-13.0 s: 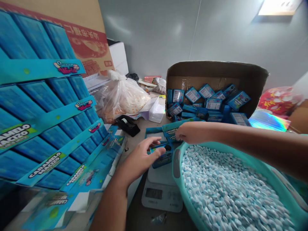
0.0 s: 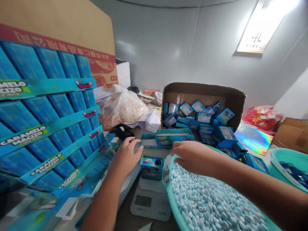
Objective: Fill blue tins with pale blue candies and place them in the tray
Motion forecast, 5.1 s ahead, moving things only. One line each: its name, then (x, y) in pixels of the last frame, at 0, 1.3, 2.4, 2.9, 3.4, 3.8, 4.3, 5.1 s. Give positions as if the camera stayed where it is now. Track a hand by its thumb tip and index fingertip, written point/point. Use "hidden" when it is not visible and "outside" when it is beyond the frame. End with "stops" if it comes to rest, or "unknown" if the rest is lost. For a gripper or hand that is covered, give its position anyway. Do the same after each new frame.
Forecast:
right hand: (176, 163)/(174, 163) (160, 163)/(155, 161) (186, 179)/(181, 174) (195, 183)/(196, 186) (158, 163)/(154, 161) (178, 171)/(175, 167) (192, 189)/(189, 187) (195, 194)/(194, 198)

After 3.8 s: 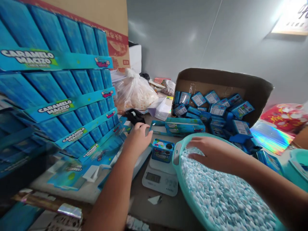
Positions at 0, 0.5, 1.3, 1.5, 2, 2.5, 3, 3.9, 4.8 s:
right hand: (188, 156)/(185, 152) (200, 174)/(196, 172) (203, 178)/(201, 181) (197, 170)/(197, 173) (173, 147)/(171, 147) (198, 191)/(193, 176) (200, 175)/(201, 177) (185, 159)/(181, 156) (196, 174)/(194, 175)

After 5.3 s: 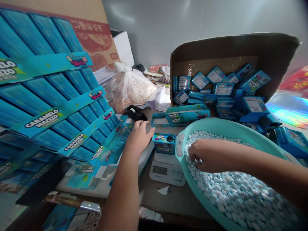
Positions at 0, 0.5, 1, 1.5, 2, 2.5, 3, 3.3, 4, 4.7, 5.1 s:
left hand: (153, 128)/(149, 123) (152, 126)/(146, 117) (150, 125)/(145, 115) (152, 126)/(149, 119) (152, 126)/(148, 120) (152, 126)/(148, 120) (152, 127)/(149, 122) stops
right hand: (202, 163)/(198, 164) (208, 157)/(204, 156) (192, 138)/(188, 139) (176, 144)/(178, 141) (178, 144)/(178, 142) (192, 155)/(191, 149) (203, 155)/(195, 157) (186, 136)/(183, 138) (172, 140)/(168, 145) (202, 158)/(196, 153) (204, 156)/(202, 158)

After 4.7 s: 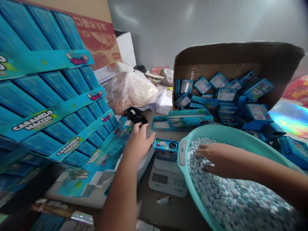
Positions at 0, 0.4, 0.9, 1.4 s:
blue candy tin with round opening: (166, 149) (166, 149) (166, 151) (158, 137)
left hand: (153, 133)/(149, 125) (154, 134)/(150, 127) (174, 155)/(167, 138) (152, 133)/(147, 125)
right hand: (205, 167)/(198, 161) (207, 165)/(205, 167) (206, 167)/(201, 169) (207, 168)/(198, 168)

